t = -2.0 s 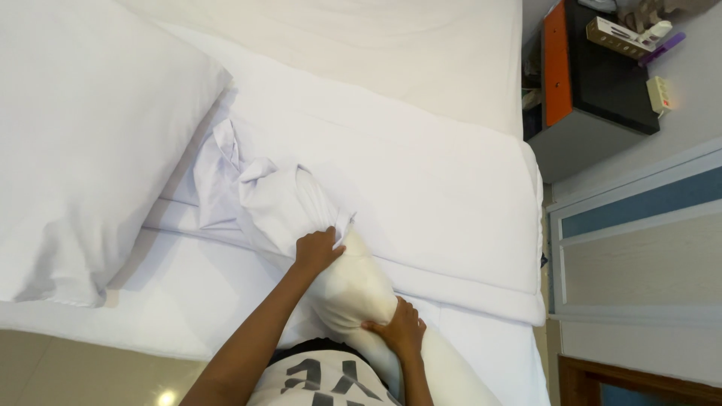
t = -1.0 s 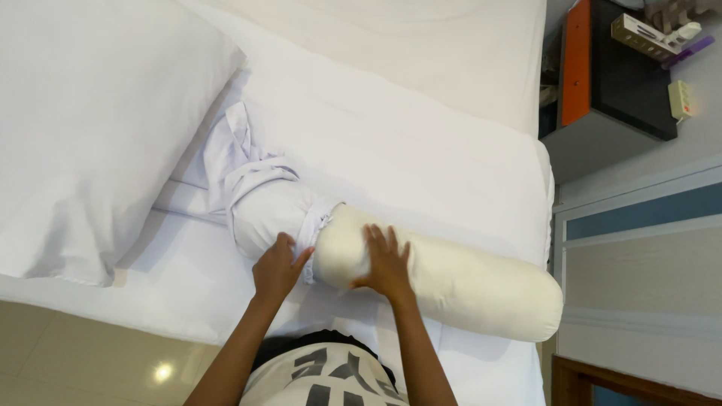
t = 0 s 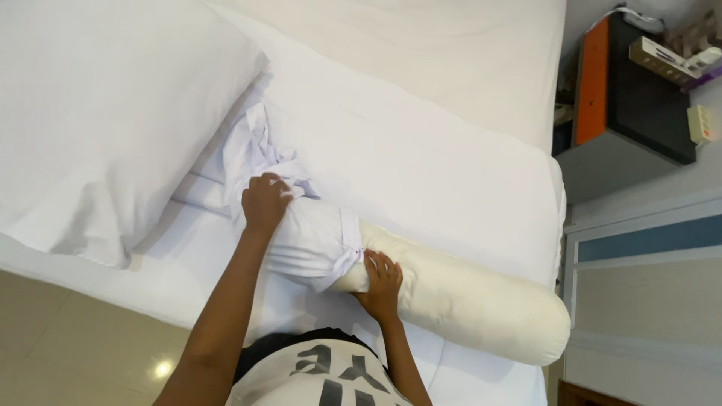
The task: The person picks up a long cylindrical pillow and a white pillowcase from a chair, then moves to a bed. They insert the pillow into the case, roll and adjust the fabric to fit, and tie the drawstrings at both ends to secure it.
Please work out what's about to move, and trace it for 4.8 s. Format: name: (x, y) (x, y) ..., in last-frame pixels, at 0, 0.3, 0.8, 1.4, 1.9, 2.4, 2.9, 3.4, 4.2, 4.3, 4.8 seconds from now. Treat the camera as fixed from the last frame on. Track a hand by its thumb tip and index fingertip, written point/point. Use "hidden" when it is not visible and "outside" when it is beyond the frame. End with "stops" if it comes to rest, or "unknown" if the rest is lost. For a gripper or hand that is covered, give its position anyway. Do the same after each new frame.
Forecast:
cream cylindrical bolster pillow: (420, 282) (416, 279) (418, 301) (442, 316) (425, 277) (423, 292) (405, 297) (410, 290) (409, 281) (411, 279) (417, 279)
white bolster pillowcase: (288, 214) (275, 221) (266, 223) (312, 217) (309, 177) (314, 182) (308, 183) (312, 178) (311, 169) (311, 171) (320, 171)
left hand: (290, 195)/(281, 182) (198, 229)/(187, 227) (346, 236)/(335, 230) (369, 295)/(357, 282) (345, 232)/(335, 223) (362, 236)/(360, 224) (334, 253)/(317, 234) (339, 239)/(335, 238) (369, 236)/(365, 227) (354, 251)/(354, 227) (340, 230)/(336, 229)
right hand: (346, 292)/(362, 254) (348, 303)/(357, 260) (349, 287)/(366, 252) (392, 278)/(403, 270) (362, 271)/(399, 230) (375, 257)/(381, 253) (367, 241)/(379, 233) (377, 265)/(379, 242) (391, 230)/(399, 221) (405, 222)/(414, 217) (364, 249)/(380, 230)

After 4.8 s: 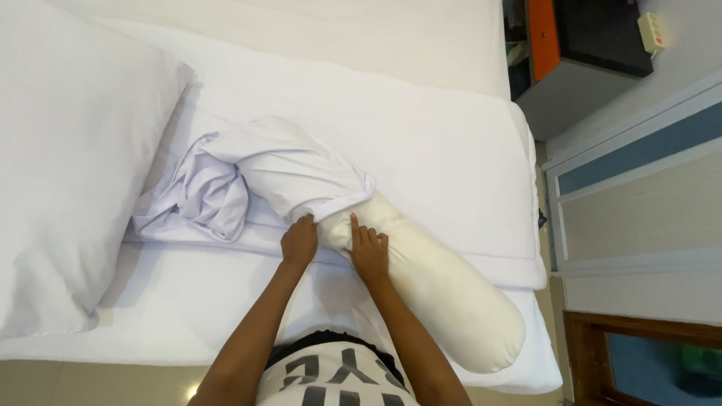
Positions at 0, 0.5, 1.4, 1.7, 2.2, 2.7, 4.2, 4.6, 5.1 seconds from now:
cream cylindrical bolster pillow: (400, 254) (406, 266) (413, 265) (414, 259) (452, 273) (397, 261) (410, 237) (384, 228) (382, 229)
white bolster pillowcase: (276, 171) (242, 175) (304, 148) (301, 144) (262, 175) (313, 149) (253, 137) (253, 148) (249, 155)
left hand: (314, 224)/(310, 224) (360, 262)/(345, 268) (340, 235)/(334, 217) (340, 218)/(340, 209) (388, 253)/(389, 251) (370, 214)/(365, 190) (356, 225)/(343, 216) (335, 266)/(322, 235) (331, 236)/(311, 220)
right hand: (340, 238)/(352, 215) (363, 209)/(357, 211) (375, 249)/(385, 226) (391, 235)/(394, 233) (418, 235)/(418, 225) (434, 227)/(435, 213) (397, 210)/(405, 198) (381, 263)/(395, 234) (383, 227)/(391, 216)

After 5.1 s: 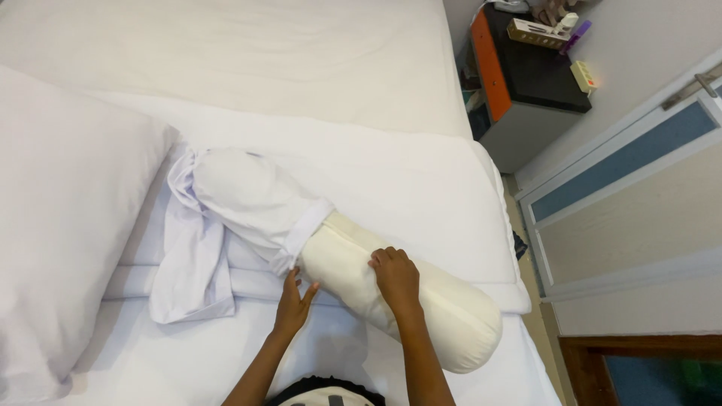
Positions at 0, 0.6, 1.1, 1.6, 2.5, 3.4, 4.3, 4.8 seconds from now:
cream cylindrical bolster pillow: (367, 273) (373, 283) (367, 285) (390, 279) (372, 303) (361, 293) (416, 293) (472, 199)
white bolster pillowcase: (235, 209) (251, 206) (270, 211) (263, 197) (238, 200) (259, 216) (269, 200) (269, 227)
left hand: (318, 283)/(297, 268) (319, 282)/(299, 278) (315, 274)/(294, 261) (328, 249)/(324, 256) (371, 264)/(361, 237) (292, 268)/(298, 268) (275, 301)/(263, 280) (167, 280)/(51, 253)
right hand: (367, 271)/(374, 259) (374, 278)/(369, 259) (368, 301)/(383, 267) (378, 261)/(379, 248) (386, 275)/(389, 264) (325, 299)/(344, 254) (402, 285)/(404, 275) (472, 235)/(467, 224)

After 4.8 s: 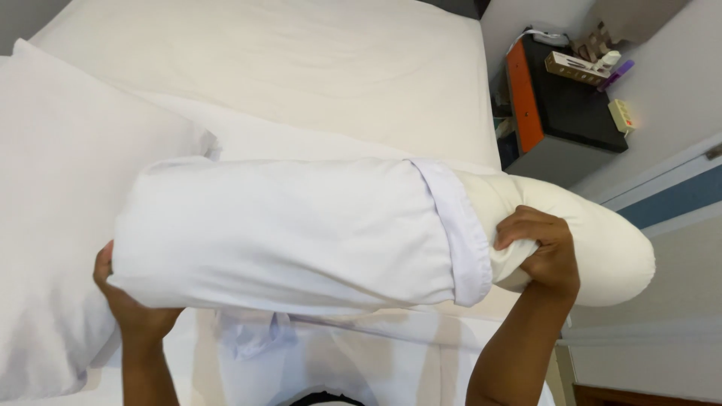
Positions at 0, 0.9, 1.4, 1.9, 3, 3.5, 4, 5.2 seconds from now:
cream cylindrical bolster pillow: (508, 226) (417, 324) (390, 351) (397, 350) (399, 360) (439, 367) (402, 362) (392, 337)
white bolster pillowcase: (293, 237) (360, 198) (337, 211) (316, 226) (296, 236) (336, 235) (311, 238) (284, 231)
left hand: (201, 283)/(104, 250) (359, 259)/(360, 245) (386, 283)/(386, 267) (372, 323)/(364, 301) (361, 301)/(360, 292) (368, 348)/(370, 334) (378, 313)/(373, 303) (353, 291)/(340, 281)
right hand: (502, 260)/(499, 249) (381, 329)/(389, 306) (382, 312)/(401, 310) (407, 340)/(427, 329) (375, 339)/(396, 329) (396, 337)/(411, 335) (385, 378)/(424, 335) (368, 326)/(404, 302)

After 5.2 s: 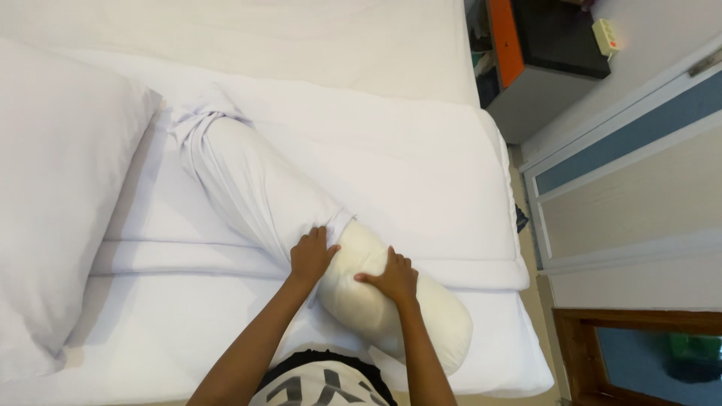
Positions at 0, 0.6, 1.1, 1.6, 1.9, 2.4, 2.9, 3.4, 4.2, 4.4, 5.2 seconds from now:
cream cylindrical bolster pillow: (378, 282) (407, 306) (390, 302) (405, 320) (449, 316) (389, 278) (381, 289) (431, 312) (385, 304) (387, 320) (374, 300)
white bolster pillowcase: (259, 186) (242, 206) (236, 204) (242, 208) (256, 157) (259, 180) (260, 184) (280, 177) (261, 183) (252, 191) (213, 204)
left hand: (337, 242)/(324, 233) (359, 282)/(345, 283) (354, 260)/(328, 250) (356, 266)/(350, 267) (395, 308)/(393, 301) (334, 272)/(325, 273) (335, 248)/(329, 251) (372, 276)/(363, 283) (341, 252)/(334, 259) (361, 264)/(352, 268) (333, 268)/(315, 278)
right hand: (354, 274)/(389, 249) (347, 273)/(364, 265) (365, 293)/(383, 260) (350, 291)/(367, 283) (398, 288)/(410, 280) (360, 262)/(393, 231) (353, 291)/(386, 258) (379, 279)/(383, 276) (354, 315)/(394, 283) (354, 302)/(381, 293) (366, 280)/(380, 265)

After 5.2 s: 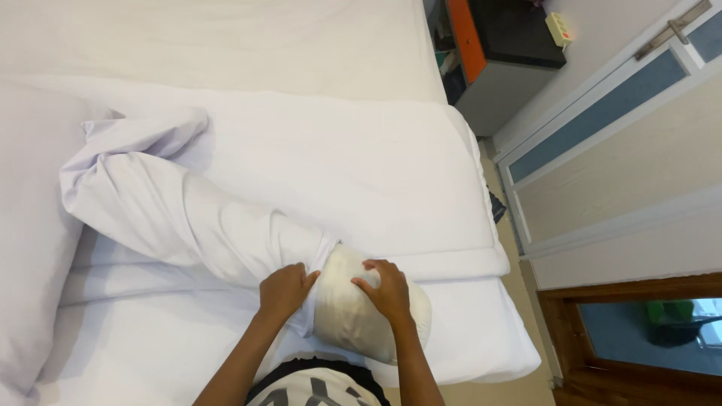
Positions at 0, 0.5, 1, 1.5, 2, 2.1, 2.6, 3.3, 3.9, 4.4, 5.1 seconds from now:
cream cylindrical bolster pillow: (361, 304) (376, 322) (411, 296) (384, 297) (374, 297) (378, 309) (383, 296) (375, 317) (419, 293) (373, 291) (369, 303)
white bolster pillowcase: (192, 220) (212, 225) (240, 200) (239, 194) (229, 197) (243, 205) (240, 217) (237, 223) (218, 211) (218, 221) (220, 223)
left hand: (318, 275)/(301, 288) (351, 284)/(348, 286) (342, 319)/(341, 311) (350, 265)/(334, 258) (347, 256)/(340, 253) (360, 265)/(355, 261) (319, 322)/(322, 312) (358, 270)/(344, 270) (381, 301)/(360, 311) (356, 266)/(345, 251) (351, 256)/(344, 268)
right hand: (352, 285)/(365, 269) (351, 292)/(359, 283) (364, 300)/(369, 291) (349, 307)/(379, 254) (368, 310)/(400, 293) (364, 306)/(389, 291) (383, 348)/(387, 332) (356, 306)/(388, 280) (378, 306)/(387, 264) (362, 284)/(383, 254) (350, 291)/(363, 288)

